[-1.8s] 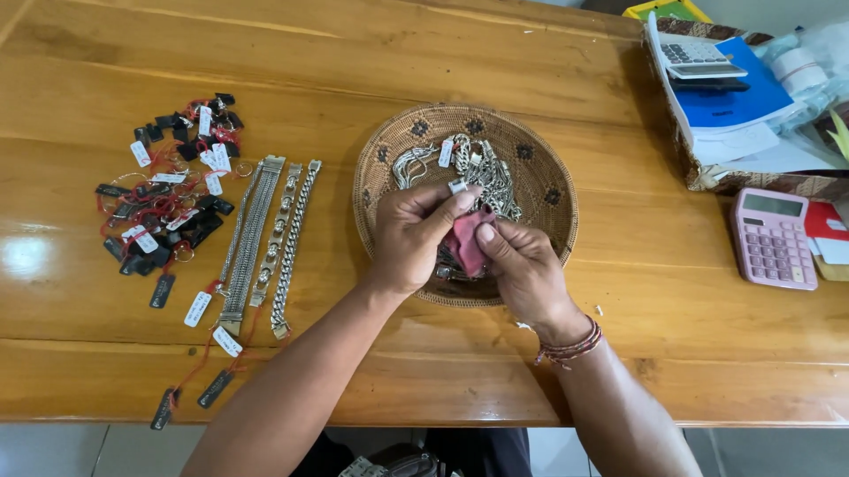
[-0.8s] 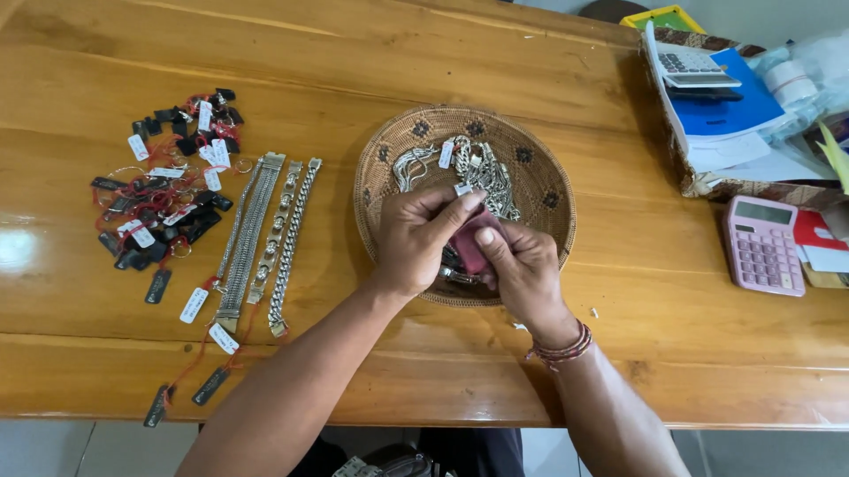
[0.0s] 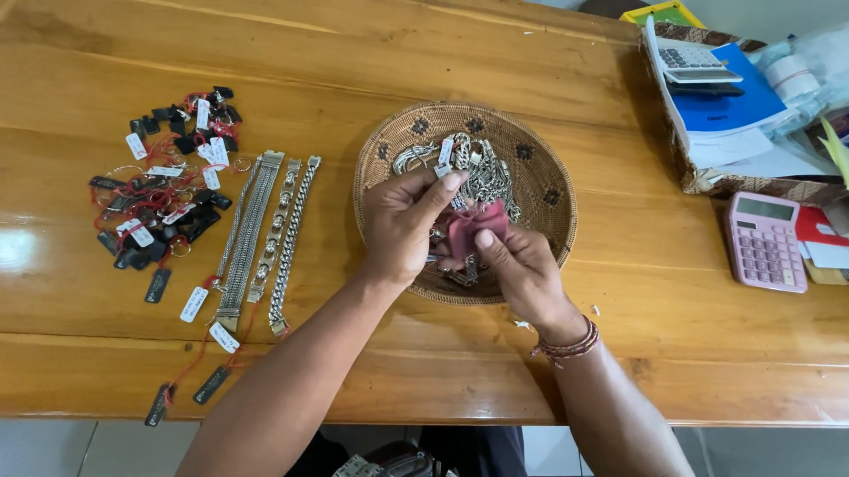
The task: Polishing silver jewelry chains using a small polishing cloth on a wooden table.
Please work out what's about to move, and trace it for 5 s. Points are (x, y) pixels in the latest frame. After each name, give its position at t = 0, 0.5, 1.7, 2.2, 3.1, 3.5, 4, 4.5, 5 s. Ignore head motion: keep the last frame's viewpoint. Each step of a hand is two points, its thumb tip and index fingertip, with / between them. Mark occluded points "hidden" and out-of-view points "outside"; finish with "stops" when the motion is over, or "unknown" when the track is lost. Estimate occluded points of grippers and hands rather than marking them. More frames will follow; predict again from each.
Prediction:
pink polishing cloth: (474, 231) (457, 243) (481, 226) (474, 235) (460, 237) (456, 256) (496, 211) (496, 217) (481, 224)
silver chain bracelet: (456, 199) (453, 199) (464, 268) (470, 268) hidden hidden (500, 256) (497, 262) (480, 233)
left hand: (449, 175)/(458, 196) (448, 170)/(451, 194) (476, 209)/(477, 212) (470, 219)/(468, 209) (442, 177)/(456, 194) (331, 110)/(338, 126) (397, 292)/(392, 311) (386, 285)/(377, 268) (463, 206)/(463, 213)
right hand: (463, 230)/(444, 243) (454, 248)/(451, 228) (471, 221)/(459, 234) (466, 228)/(454, 237) (470, 240)/(459, 245) (467, 251)/(457, 264) (498, 216)/(485, 238) (494, 222)/(484, 247) (487, 231)/(475, 249)

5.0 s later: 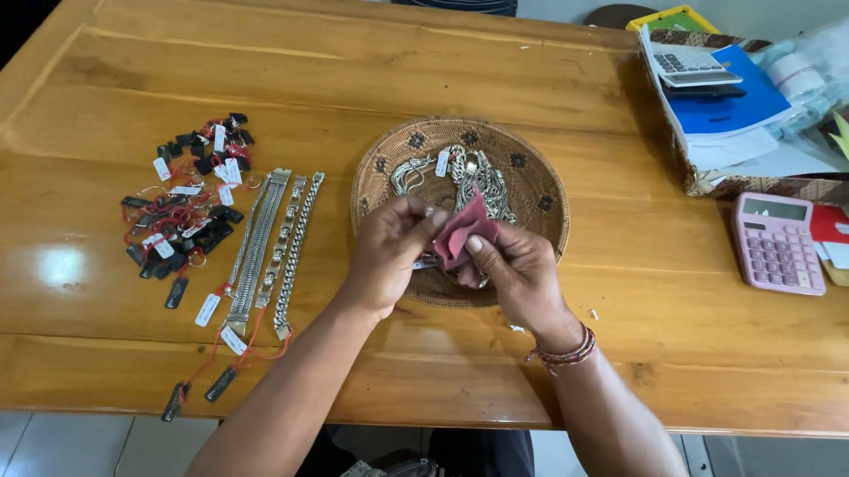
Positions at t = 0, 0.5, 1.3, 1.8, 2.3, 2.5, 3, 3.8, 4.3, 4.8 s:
pink polishing cloth: (464, 232) (467, 229) (472, 238) (472, 243) (477, 265) (481, 254) (464, 251) (463, 249) (456, 269) (474, 246)
silver chain bracelet: (464, 240) (448, 215) (451, 222) (464, 216) (473, 216) (485, 211) (454, 204) (447, 203) (446, 222) (451, 205)
left hand: (447, 216)/(448, 222) (446, 189)/(435, 193) (455, 194)/(444, 197) (476, 191)/(464, 192) (465, 198)/(469, 178) (467, 208)/(475, 204) (462, 203)/(478, 217) (452, 200)/(477, 204) (433, 191)/(460, 195) (462, 209)/(480, 231)
right hand: (470, 238)/(459, 256) (460, 236)/(460, 226) (460, 243)/(455, 240) (469, 231)/(456, 255) (479, 222)/(475, 259) (505, 206)/(477, 229) (476, 216)/(448, 257) (454, 237)/(450, 257) (446, 253)/(434, 254) (478, 221)/(467, 264)

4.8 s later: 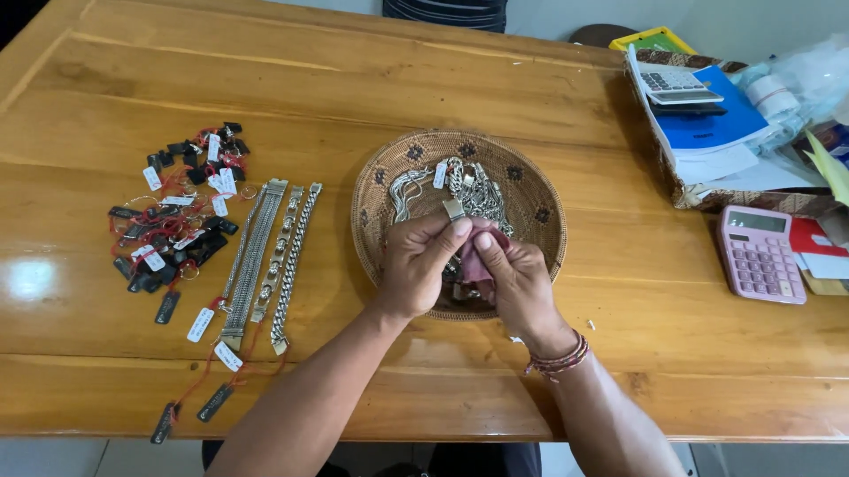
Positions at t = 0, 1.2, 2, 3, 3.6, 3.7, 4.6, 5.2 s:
pink polishing cloth: (478, 256) (469, 288) (463, 281) (479, 279) (466, 254) (468, 253) (470, 268) (480, 245)
silver chain bracelet: (456, 215) (452, 235) (449, 231) (457, 233) (445, 222) (448, 214) (466, 229) (457, 208)
left hand: (469, 220)/(486, 241) (444, 202)/(470, 196) (441, 199)/(462, 211) (453, 207)/(473, 213) (431, 193)/(453, 200) (445, 204)/(465, 208) (468, 206)/(471, 229) (464, 211)/(475, 225)
right hand: (482, 231)/(470, 274) (454, 261)/(446, 280) (453, 261)/(448, 276) (473, 240)/(473, 289) (456, 246)/(450, 277) (460, 243)/(456, 273) (458, 262)/(448, 252) (480, 237)/(464, 251)

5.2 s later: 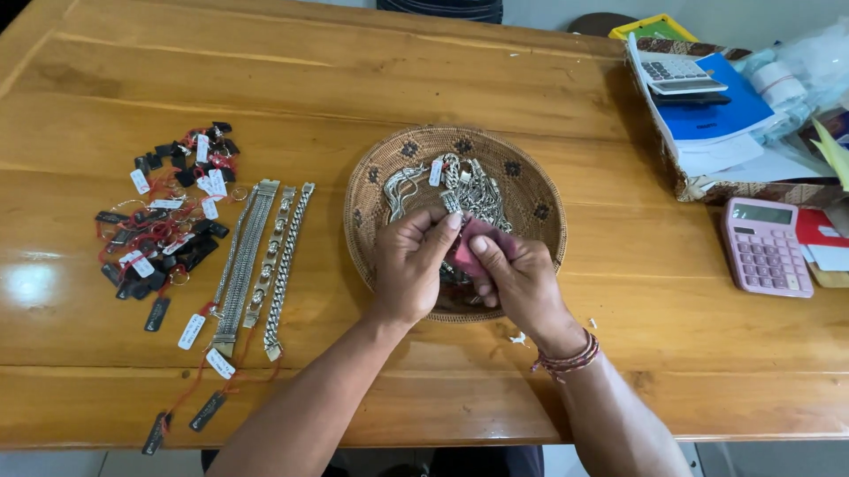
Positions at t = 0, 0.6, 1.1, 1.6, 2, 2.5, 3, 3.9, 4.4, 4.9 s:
pink polishing cloth: (478, 246) (460, 281) (470, 240) (459, 262) (463, 261) (456, 280) (458, 279) (480, 249) (481, 250) (460, 267)
silver chain bracelet: (454, 209) (451, 231) (444, 208) (444, 223) (453, 217) (445, 229) (449, 231) (464, 241) (460, 216) (454, 229)
left hand: (460, 213)/(472, 227) (442, 202)/(455, 210) (447, 207)/(457, 218) (436, 199)/(447, 210) (454, 210)/(463, 222) (435, 201)/(451, 206) (452, 213)/(448, 201) (465, 213)/(487, 259) (471, 225)/(477, 263) (452, 207)/(476, 213)
right hand: (477, 238)/(461, 253) (457, 271)/(451, 265) (475, 242)/(468, 268) (461, 251)/(447, 275) (461, 248)/(465, 273) (459, 266)/(448, 259) (454, 265)/(444, 259) (487, 233)/(472, 244) (474, 236)/(468, 265) (455, 249)/(450, 272)

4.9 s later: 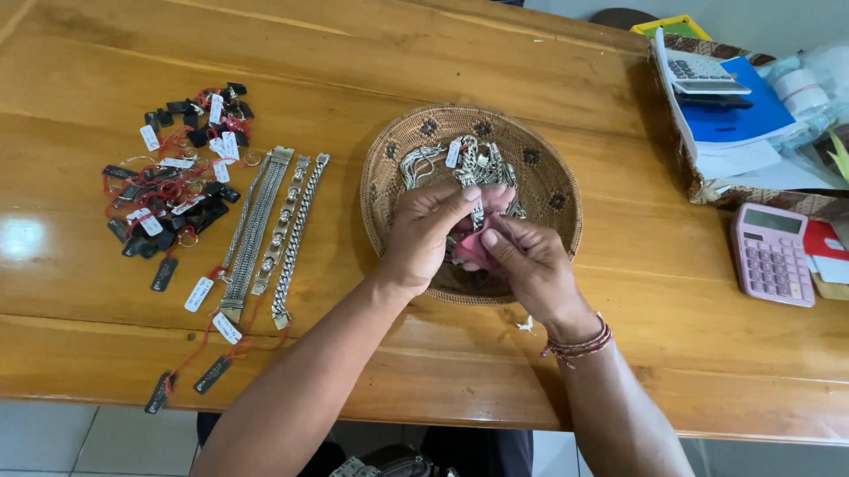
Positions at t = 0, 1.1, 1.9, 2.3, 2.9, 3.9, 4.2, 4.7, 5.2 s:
pink polishing cloth: (478, 246) (487, 232) (494, 239) (493, 238) (481, 253) (479, 256) (482, 273) (497, 250) (483, 242)
silver chain bracelet: (476, 208) (473, 187) (475, 202) (474, 201) (472, 198) (479, 208) (475, 216) (485, 196) (486, 208)
left hand: (478, 184)/(500, 192) (481, 191)/(505, 205) (475, 186)/(499, 187) (472, 186)/(496, 183) (482, 192)/(491, 179) (483, 198)/(504, 193) (467, 191)/(491, 174) (493, 204)/(508, 191) (491, 190)/(499, 217)
right hand: (474, 228)/(467, 252) (486, 223)/(480, 254) (488, 220)/(481, 253) (484, 230)/(472, 239) (473, 236)/(467, 238) (493, 221)/(482, 263) (477, 244)/(463, 254) (508, 217)/(489, 241) (503, 211)/(471, 208)

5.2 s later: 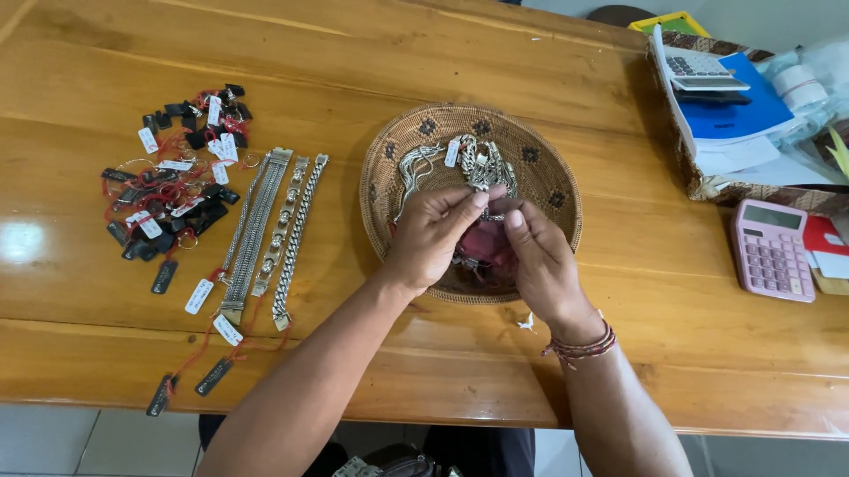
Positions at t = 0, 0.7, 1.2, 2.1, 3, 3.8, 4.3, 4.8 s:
pink polishing cloth: (483, 241) (465, 266) (471, 256) (478, 249) (472, 248) (480, 243) (475, 244) (466, 265)
silver chain bracelet: (486, 207) (468, 211) (458, 201) (486, 208) (476, 206) (470, 190) (462, 186) (465, 212)
left hand: (490, 189)/(499, 216) (469, 181)/(482, 178) (454, 170)/(470, 169) (492, 199)/(504, 217) (480, 189)/(499, 194) (488, 184)/(502, 213) (473, 181)/(496, 187) (462, 176)/(485, 176)
right hand: (503, 210)/(471, 207) (484, 232)/(486, 220) (486, 252)/(480, 240) (491, 222)/(478, 229) (478, 218)/(468, 243) (492, 222)/(485, 260) (478, 221)/(476, 261) (467, 246)/(458, 248)

